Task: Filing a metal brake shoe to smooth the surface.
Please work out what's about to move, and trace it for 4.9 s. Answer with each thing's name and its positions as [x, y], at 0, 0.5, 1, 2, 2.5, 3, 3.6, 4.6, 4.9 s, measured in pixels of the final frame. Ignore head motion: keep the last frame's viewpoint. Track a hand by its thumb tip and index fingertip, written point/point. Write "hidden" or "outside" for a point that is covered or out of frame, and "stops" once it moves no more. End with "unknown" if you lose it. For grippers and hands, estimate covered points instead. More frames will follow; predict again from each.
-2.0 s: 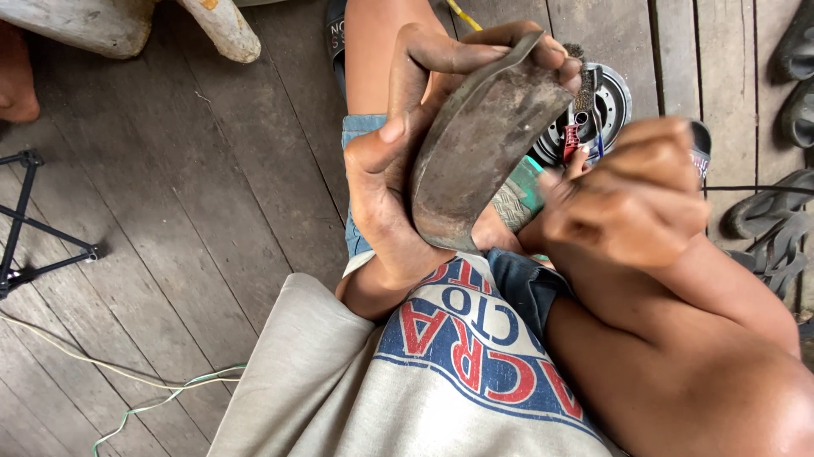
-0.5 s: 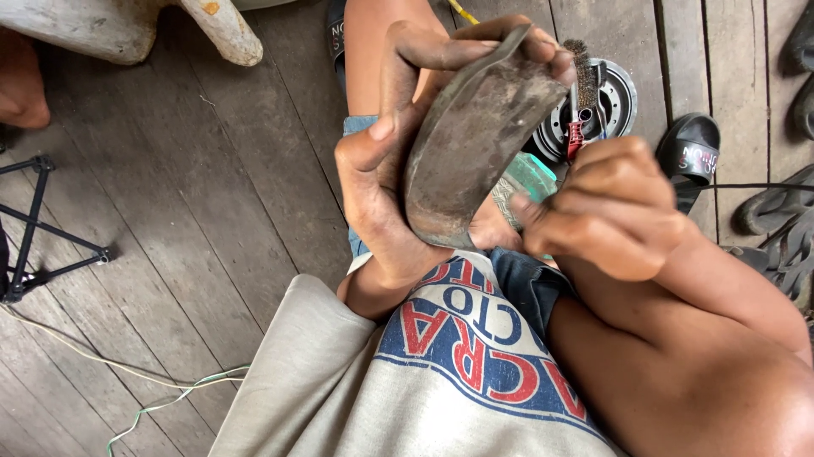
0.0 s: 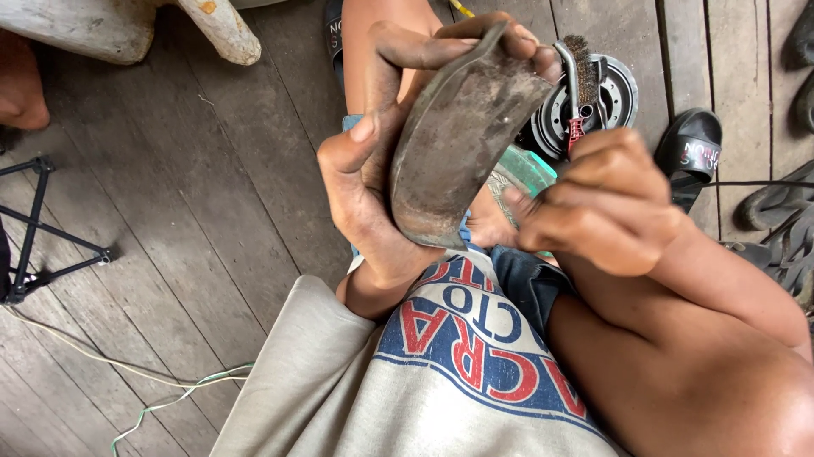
curved metal brake shoe: [460, 137] [463, 142] [468, 145] [480, 143] [483, 142] [481, 142] [472, 140] [482, 138] [481, 136]
small flat metal file blade: [496, 190] [488, 197] [491, 187] [496, 183] [491, 187] [483, 191] [476, 200] [502, 179] [508, 176]
left hand: [378, 124]/[458, 69] [371, 133]/[463, 72] [375, 135]/[497, 59] [396, 134]/[479, 76] [396, 134]/[479, 74] [392, 136]/[469, 80] [390, 139]/[462, 74] stops
right hand: [507, 198]/[524, 205] [508, 199]/[520, 207] [511, 197]/[522, 202] [518, 191]/[526, 198] [510, 209]/[529, 211] [500, 230]/[517, 214] [495, 218]/[512, 215] [510, 209]/[523, 208] [504, 214]/[522, 202]

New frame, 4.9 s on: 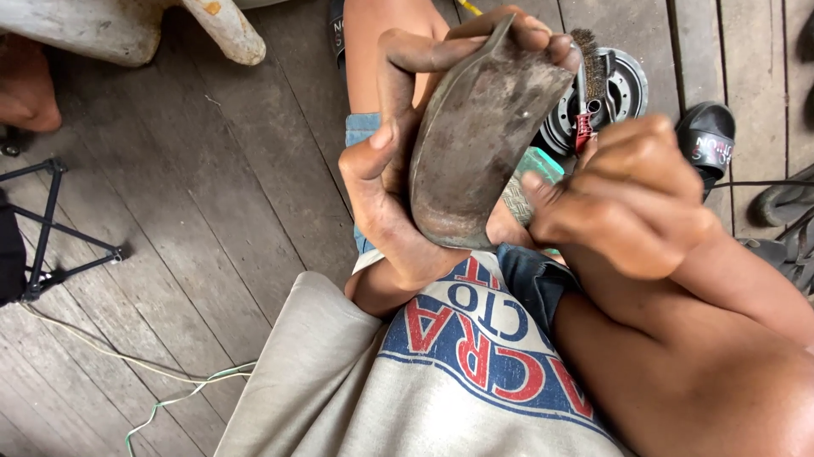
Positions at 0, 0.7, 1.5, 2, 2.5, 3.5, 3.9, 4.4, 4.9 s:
small flat metal file blade: [511, 174] [484, 200] [493, 178] [487, 198] [488, 178] [470, 209] [457, 217] [470, 209] [484, 183]
left hand: [396, 135]/[462, 71] [399, 136]/[469, 67] [396, 137]/[464, 73] [400, 133]/[470, 66] [406, 127]/[484, 57] [469, 181]/[400, 123] [392, 129]/[463, 86] [397, 132]/[452, 83] [402, 121]/[479, 59]
right hand: [507, 213]/[526, 200] [499, 221]/[510, 216] [512, 198]/[529, 206] [506, 221]/[514, 216] [494, 206]/[508, 210] [486, 216]/[500, 224] [483, 220]/[496, 231] [483, 218]/[503, 226] [492, 208]/[508, 215]

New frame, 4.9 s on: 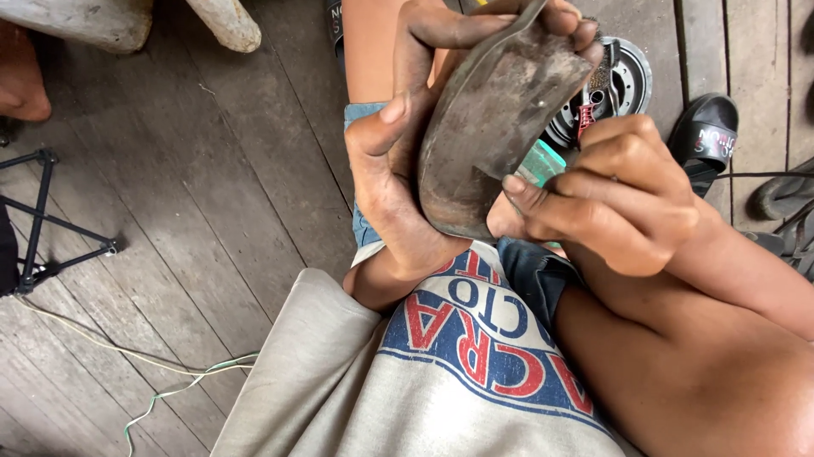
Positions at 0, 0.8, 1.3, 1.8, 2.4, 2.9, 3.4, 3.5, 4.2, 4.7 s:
curved metal brake shoe: [493, 121] [497, 117] [498, 126] [497, 124] [496, 120] [505, 114] stops
small flat metal file blade: [491, 176] [490, 179] [486, 193] [463, 207] [464, 206] [488, 203] [506, 160] [477, 195] [471, 206] [478, 200]
left hand: [413, 108]/[496, 43] [488, 167]/[440, 89] [415, 115]/[497, 54] [421, 113]/[497, 55] [415, 113]/[493, 53] [416, 99]/[504, 34] [424, 106]/[464, 60] [442, 125]/[450, 79] [418, 100]/[510, 36] [425, 112]/[476, 61]
right hand: [499, 202]/[515, 209] [497, 196]/[513, 216] [504, 195]/[517, 209] [493, 212]/[506, 226] [499, 211]/[513, 223] [521, 209]/[524, 219] [518, 186]/[532, 191] [506, 197]/[520, 211] [506, 220]/[513, 221] [507, 205]/[525, 222]

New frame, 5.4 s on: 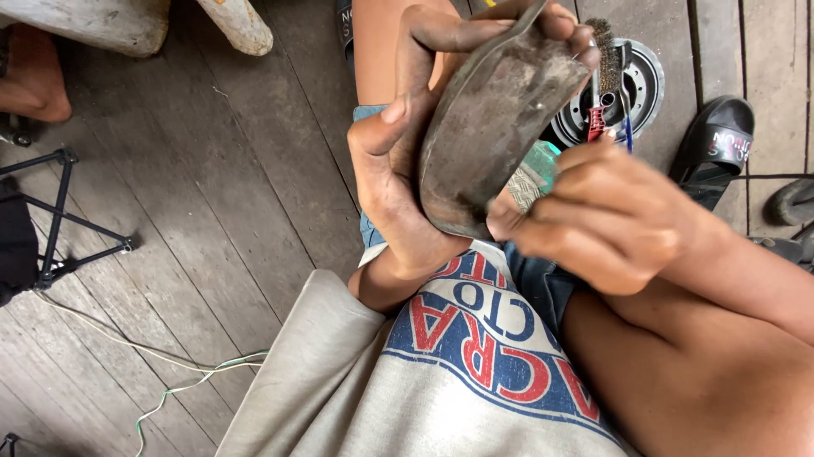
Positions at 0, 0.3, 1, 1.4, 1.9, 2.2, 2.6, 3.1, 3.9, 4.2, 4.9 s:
small flat metal file blade: [478, 206] [471, 211] [504, 171] [493, 195] [503, 175] [495, 163] [495, 194] [481, 207] [484, 211] [477, 206] [463, 211]
left hand: [416, 117]/[459, 70] [447, 131]/[467, 74] [493, 169]/[401, 119] [491, 176]/[398, 113] [454, 148]/[405, 107] [435, 138]/[429, 96] [396, 119]/[446, 81] [406, 120]/[485, 59] [400, 126]/[413, 100] [389, 114]/[432, 93] [391, 112]/[485, 37]
right hand: [505, 211]/[519, 220] [503, 216]/[518, 228] [520, 210]/[502, 211] [512, 202]/[520, 219] [505, 205]/[508, 206] [497, 186]/[526, 203] [513, 212]/[527, 207] [505, 220]/[517, 219] [511, 214]/[526, 219] [509, 226]/[523, 221] [495, 230]/[508, 229]

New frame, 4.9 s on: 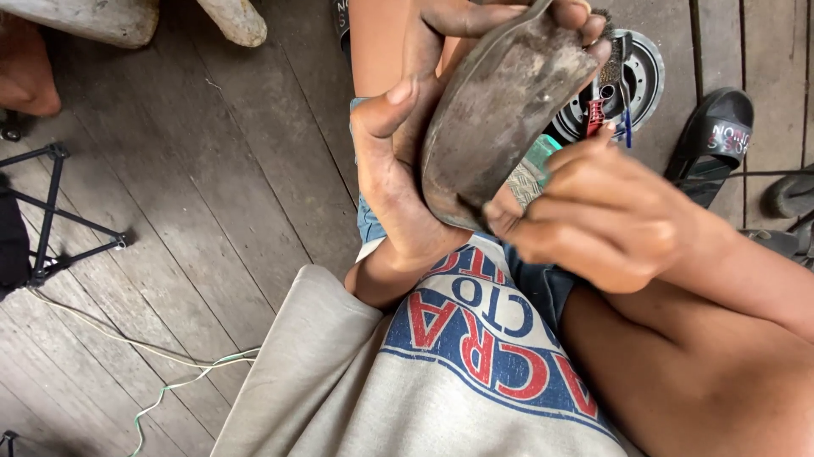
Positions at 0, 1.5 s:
left hand: [405, 97]/[508, 19] [401, 110]/[444, 83]

